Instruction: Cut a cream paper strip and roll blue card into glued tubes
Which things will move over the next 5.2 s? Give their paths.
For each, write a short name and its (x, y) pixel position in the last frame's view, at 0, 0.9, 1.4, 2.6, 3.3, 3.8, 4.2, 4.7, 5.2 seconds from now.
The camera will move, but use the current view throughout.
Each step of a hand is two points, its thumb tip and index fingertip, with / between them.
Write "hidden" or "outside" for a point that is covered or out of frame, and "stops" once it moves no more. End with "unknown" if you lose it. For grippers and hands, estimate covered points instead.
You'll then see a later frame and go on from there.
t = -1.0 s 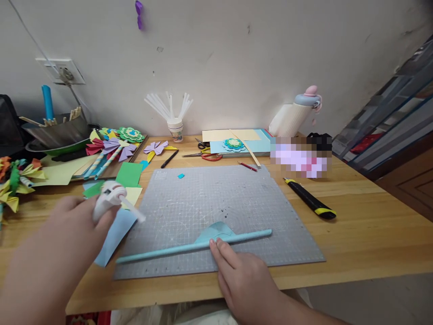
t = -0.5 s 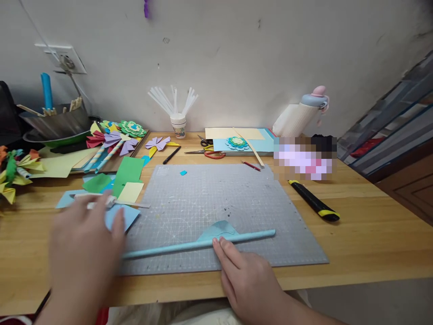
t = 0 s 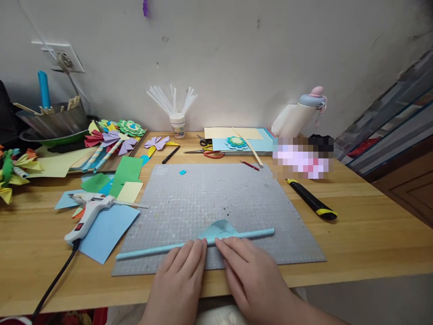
white hot glue gun: (90, 210) (90, 210) (90, 210) (90, 210) (90, 210) (90, 210) (91, 207) (116, 199) (185, 239)
rolled light blue card tube: (198, 244) (199, 236) (198, 232) (198, 229) (194, 244) (191, 258) (192, 260) (192, 260) (197, 257)
left hand: (195, 265)/(207, 244) (208, 251)/(209, 238) (205, 238)/(207, 220) (212, 243)/(221, 225) (201, 239)/(204, 242) (197, 256)/(202, 253) (103, 211)/(78, 214) (124, 214)/(127, 223) (184, 249)/(188, 255)
right hand: (231, 263)/(215, 241) (229, 249)/(223, 224) (225, 238)/(219, 216) (230, 231)/(220, 230) (227, 229)/(226, 238) (221, 247)/(215, 252) (227, 246)/(215, 251) (228, 254)/(214, 248) (231, 264)/(216, 250)

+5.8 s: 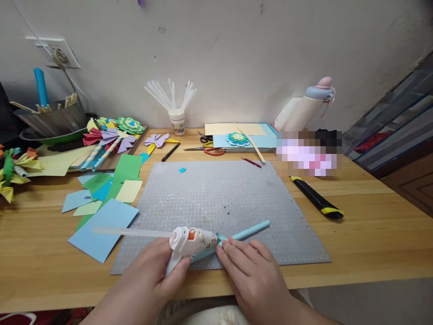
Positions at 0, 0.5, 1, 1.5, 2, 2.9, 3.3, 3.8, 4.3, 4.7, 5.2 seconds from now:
white hot glue gun: (189, 245) (180, 248) (187, 249) (114, 231) (53, 216) stops
rolled light blue card tube: (196, 257) (194, 259) (195, 260) (190, 261) (185, 257) (187, 250) (187, 241) (186, 236) (199, 175) (193, 193) (157, 195)
left hand: (187, 255)/(185, 262) (181, 263)/(188, 251) (186, 264)/(184, 277) unknown
right hand: (230, 264)/(215, 250) (228, 263)/(215, 250) (228, 263)/(214, 250) (228, 263)/(213, 248) (219, 263)/(209, 241) (223, 261)/(210, 238) (223, 236)/(207, 222) (220, 222)/(216, 223) (235, 198)/(231, 201) (222, 225)/(221, 224) (208, 246)/(205, 258)

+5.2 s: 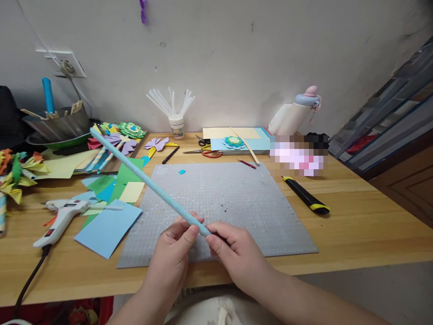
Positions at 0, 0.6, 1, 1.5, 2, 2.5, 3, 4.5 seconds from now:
rolled light blue card tube: (161, 192) (176, 193) (188, 203) (186, 202) (178, 202) (178, 208) (174, 207) (172, 209)
left hand: (199, 226)/(199, 222) (197, 209)/(194, 221) (198, 208)/(201, 209) (200, 209)/(205, 214) (190, 202)/(194, 207) (168, 195)/(175, 189) (208, 214)/(200, 213) (167, 202)/(167, 205)
right hand: (206, 237)/(204, 248) (204, 231)/(208, 234) (210, 228)/(207, 235) (215, 231)/(217, 237) (214, 231)/(212, 232) (225, 218)/(213, 231) (221, 232)/(211, 224) (219, 225)/(215, 229)

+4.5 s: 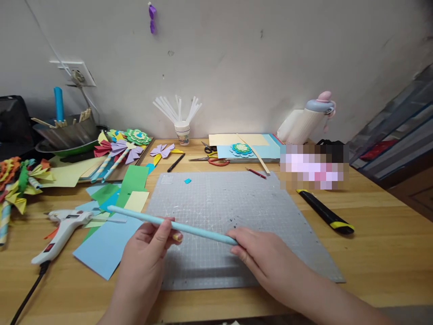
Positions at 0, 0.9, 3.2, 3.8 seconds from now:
rolled light blue card tube: (179, 227) (200, 218) hidden hidden
left hand: (173, 219)/(174, 220) (192, 199)/(190, 200) (182, 217)/(170, 191) (193, 245)/(206, 240)
right hand: (231, 247)/(226, 251) (205, 223)/(207, 237) (232, 233)/(231, 244) (205, 165)/(202, 164)

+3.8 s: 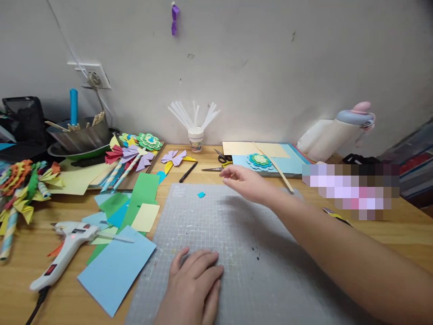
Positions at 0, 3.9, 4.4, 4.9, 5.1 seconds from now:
rolled light blue card tube: hidden hidden hidden (116, 164) (167, 176)
right hand: (225, 180)/(221, 179) (254, 276)/(238, 249) stops

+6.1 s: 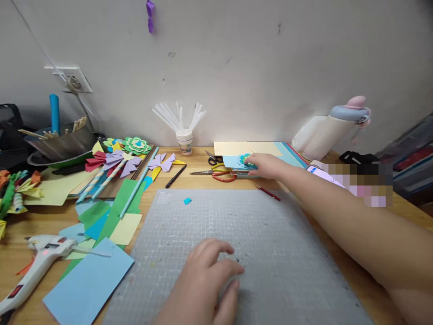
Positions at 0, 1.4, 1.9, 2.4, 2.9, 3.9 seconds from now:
large light blue card sheet: hidden hidden (263, 168) (263, 168) (263, 168) (246, 171)
left hand: (228, 277)/(244, 270) (240, 177)/(243, 168) (245, 172)/(241, 167) (248, 170)/(245, 165) (251, 167)/(248, 162) (224, 165)/(230, 166)
right hand: (249, 172)/(246, 165) (250, 172)/(248, 165) (252, 165)/(249, 163) (255, 156)/(253, 157) (260, 162)/(248, 147) (259, 164)/(246, 150)

